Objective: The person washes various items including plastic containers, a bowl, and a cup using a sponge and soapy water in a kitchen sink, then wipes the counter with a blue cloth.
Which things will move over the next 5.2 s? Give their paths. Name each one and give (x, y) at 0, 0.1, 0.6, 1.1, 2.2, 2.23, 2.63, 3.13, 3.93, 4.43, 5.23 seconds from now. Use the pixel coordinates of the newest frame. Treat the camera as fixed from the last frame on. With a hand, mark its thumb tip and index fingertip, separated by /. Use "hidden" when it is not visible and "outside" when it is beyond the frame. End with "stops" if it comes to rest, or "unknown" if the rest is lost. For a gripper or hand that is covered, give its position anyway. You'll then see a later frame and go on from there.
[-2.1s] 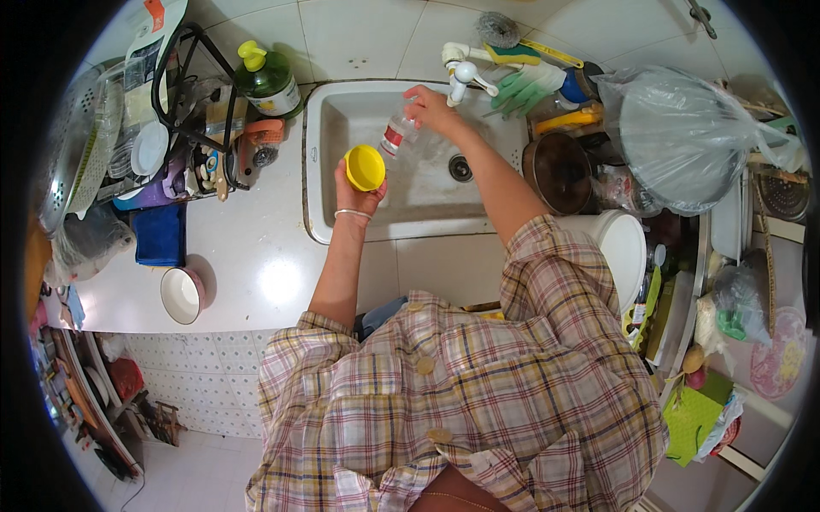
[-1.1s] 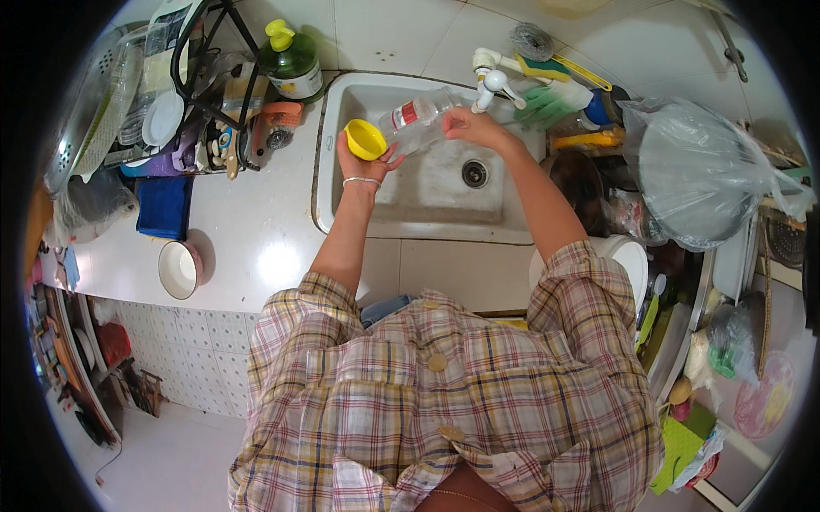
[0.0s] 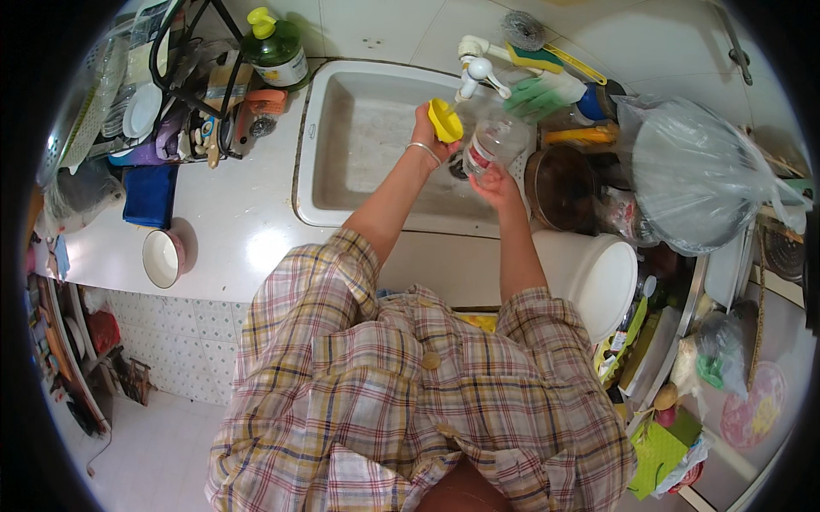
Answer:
clear plastic jar with red label: (493, 145) (509, 149) (497, 156) hidden (394, 136) (387, 145) (453, 139) (447, 145) (389, 139) (400, 138) (423, 118)
yellow jar lid: (445, 120) (454, 110) (460, 121) (423, 106) (406, 89) (419, 90) (530, 118) (510, 125) (356, 170) (365, 164) (384, 155)
left hand: (426, 102)/(452, 109) (437, 94)/(468, 103) (453, 104)/(465, 104) (439, 129)/(409, 80) (423, 121)/(402, 52) (437, 123)/(426, 51) (517, 148)/(542, 92) (503, 153)/(527, 95) (367, 195)/(356, 144) (376, 194)/(362, 144) (401, 186)/(379, 130)
right hand: (492, 162)/(490, 164) (507, 170)/(505, 172) (519, 172)/(508, 171) (440, 127)/(440, 124) (428, 96)/(423, 104) (429, 96)/(423, 103) (473, 137)/(468, 147) (456, 162)/(456, 164) (428, 126)/(407, 142) (436, 127)/(426, 118) (413, 146)/(426, 80)

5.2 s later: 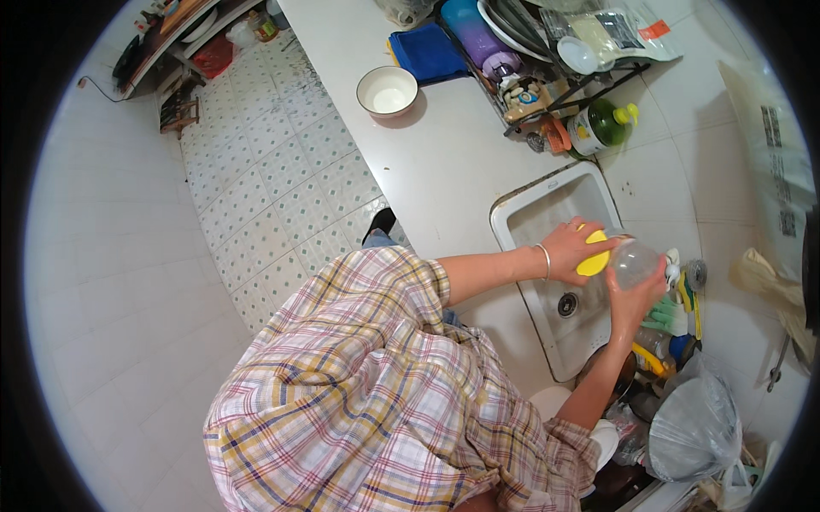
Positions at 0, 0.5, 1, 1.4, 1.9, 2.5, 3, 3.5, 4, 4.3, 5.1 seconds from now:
clear plastic jar with red label: (634, 264) (586, 251) (386, 71) (393, 76) stops
yellow jar lid: (593, 253) (519, 169) (376, 75) (351, 79) (351, 68) stops
dark blue cloth: (428, 54) (428, 54) (428, 54) (428, 54) (427, 47) (492, 144) (425, 171) (414, 160) (436, 150) (474, 190) (406, 128)
left hand: (576, 277)/(610, 241) (505, 183)/(528, 146) (378, 82)/(372, 55) (390, 69)/(387, 54) (365, 82)/(366, 80) (449, 193)/(453, 167) (401, 199)/(404, 194) (392, 203)/(396, 182) (432, 205)/(414, 157) (465, 241)/(463, 202) (411, 173)/(408, 141)
right hand: (610, 268)/(658, 251) (574, 243)/(613, 229) (380, 94)/(400, 44) (456, 120)/(466, 106) (442, 69)/(451, 63) (525, 142)/(527, 141) (453, 119)/(460, 123) (450, 108)/(454, 107) (430, 137)/(448, 115) (476, 180)/(494, 162) (419, 120)/(437, 101)

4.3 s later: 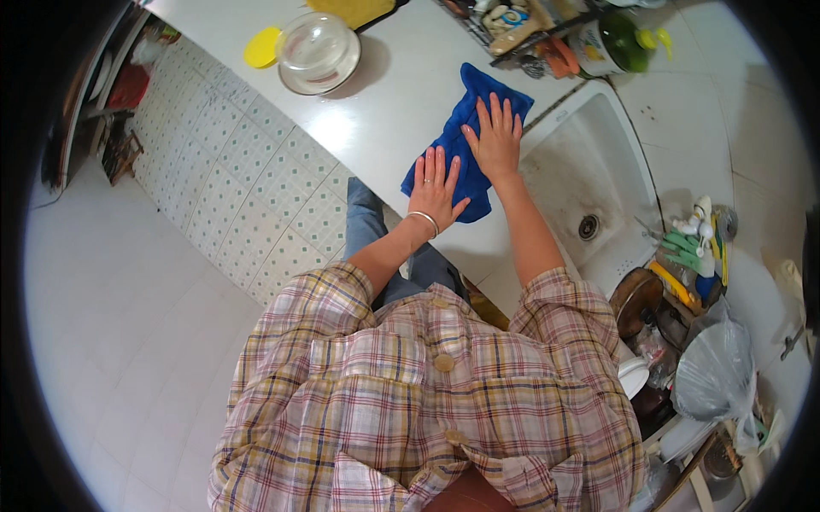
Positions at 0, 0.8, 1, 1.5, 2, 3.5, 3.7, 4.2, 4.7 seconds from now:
dark blue cloth: (466, 143) (360, 91) (403, 71) (494, 120) (565, 178) (554, 267) (565, 294) (537, 321) (519, 302)
left hand: (470, 200)/(457, 157) (385, 143)/(367, 107) (421, 137)/(416, 103) (481, 170)/(501, 147) (519, 206)/(536, 193) (514, 280)/(540, 271) (526, 302)/(551, 300) (511, 307)/(525, 316) (493, 310)/(507, 308)
right hand: (465, 127)/(482, 100) (373, 74)/(388, 44) (418, 68)/(437, 42) (519, 115)/(532, 103) (574, 168)/(581, 155) (547, 265)/(562, 267) (562, 293)/(572, 298) (542, 321)/(548, 327) (512, 315)/(529, 307)

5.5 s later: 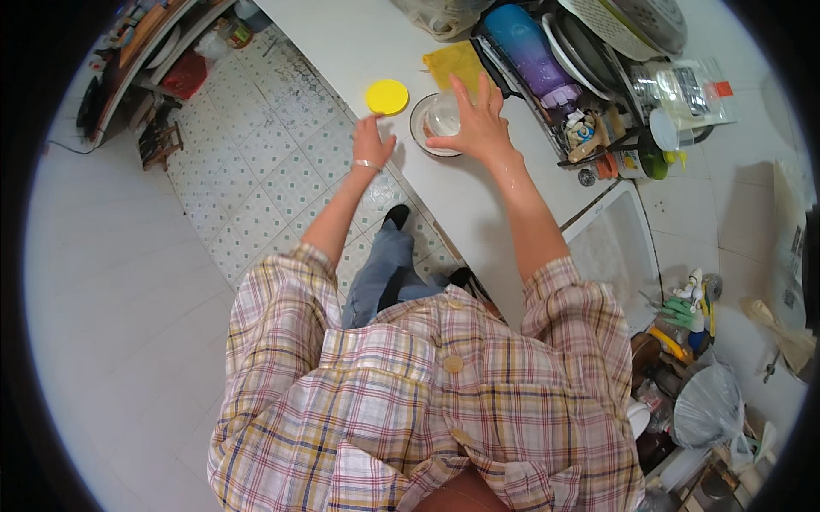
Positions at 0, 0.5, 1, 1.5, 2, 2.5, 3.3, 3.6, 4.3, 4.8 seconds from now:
clear plastic jar with red label: (445, 119) (561, 170) (643, 280) (613, 253) (535, 148) (545, 144) stops
yellow jar lid: (386, 96) (392, 94) (414, 59) (574, 208) (557, 137) (558, 133) stops
pink bowl with white inside: (434, 128) (434, 128) (434, 128) (434, 128) (434, 128) (434, 128) (443, 126) (520, 194) (646, 298) (612, 269)
left hand: (393, 137)/(383, 115) (391, 118)/(394, 79) (417, 83)/(401, 47) (559, 227)/(563, 186) (542, 158)/(543, 109) (548, 159)/(557, 113) (388, 101)/(388, 95) (395, 116)/(396, 112) (611, 272)/(621, 260) (602, 264)/(610, 240)
right hand: (441, 144)/(460, 86) (575, 199)/(605, 167) (642, 287)/(665, 287) (602, 259)/(636, 248) (522, 158)/(570, 137) (526, 180)/(561, 169) (443, 168)/(446, 162) (521, 235)/(524, 237) (638, 322)/(639, 304) (597, 309)/(600, 305)

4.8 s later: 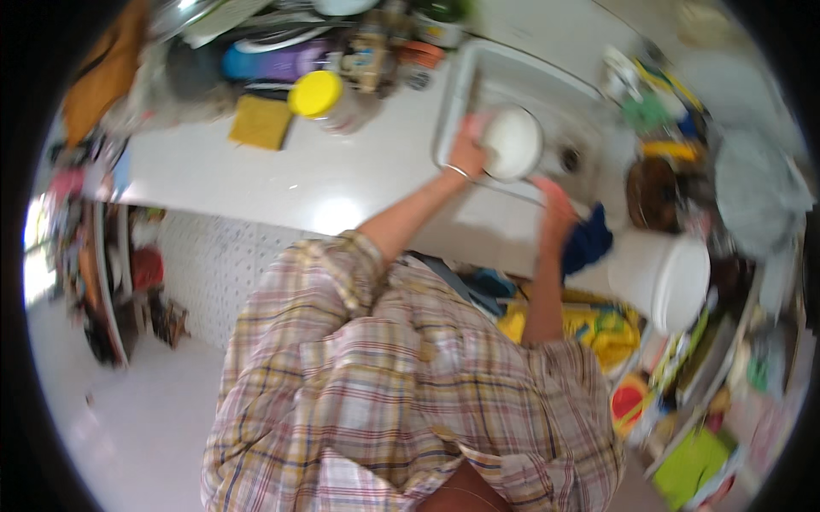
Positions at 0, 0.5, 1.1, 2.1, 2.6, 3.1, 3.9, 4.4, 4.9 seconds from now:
pink bowl with white inside: (506, 142) (491, 140) (197, 236) (124, 259) (117, 211) hidden hidden hidden hidden
dark blue cloth: (586, 241) (526, 222) (215, 180) hidden hidden hidden hidden hidden hidden
pink and grey rag: (110, 178) (110, 178) (110, 178) (110, 178) (110, 178) (110, 178) (110, 178) (114, 173) (80, 206)
left hand: (501, 144)/(492, 115) (468, 139)/(492, 111) (208, 261)/(181, 244) (132, 265)/(135, 269) (139, 270)/(143, 269) (140, 286)/(145, 286) (131, 265)/(135, 265) (105, 227)/(106, 224) (86, 198)/(84, 193)
right hand: (536, 190)/(541, 183) (492, 229)/(508, 207) (275, 207)/(249, 196) (129, 251)/(128, 237) (121, 208)/(121, 197) (126, 197)/(130, 189) (123, 204)/(125, 200) (115, 175)/(116, 170) (78, 202)/(82, 199)

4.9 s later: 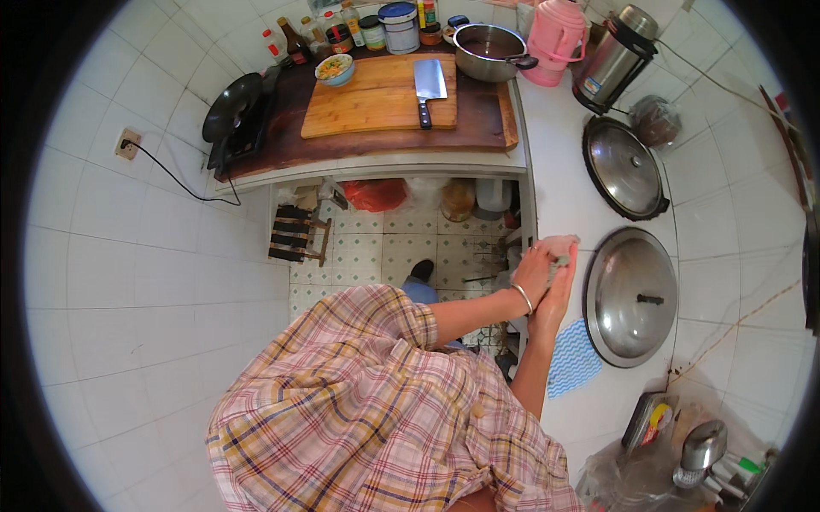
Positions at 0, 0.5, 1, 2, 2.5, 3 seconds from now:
pink and grey rag: (555, 251) (554, 325) (580, 360) (569, 376) (550, 341) (590, 428)
left hand: (563, 268)/(572, 247) (592, 320)/(607, 307) (586, 379)/(605, 369) (583, 354)/(592, 362) (574, 315)/(568, 333) (352, 254)/(362, 256)
right hand: (571, 271)/(566, 253) (598, 332)/(591, 306) (617, 374)/(618, 340) (595, 383)/(598, 356) (522, 392)/(550, 382) (587, 423)/(597, 431)

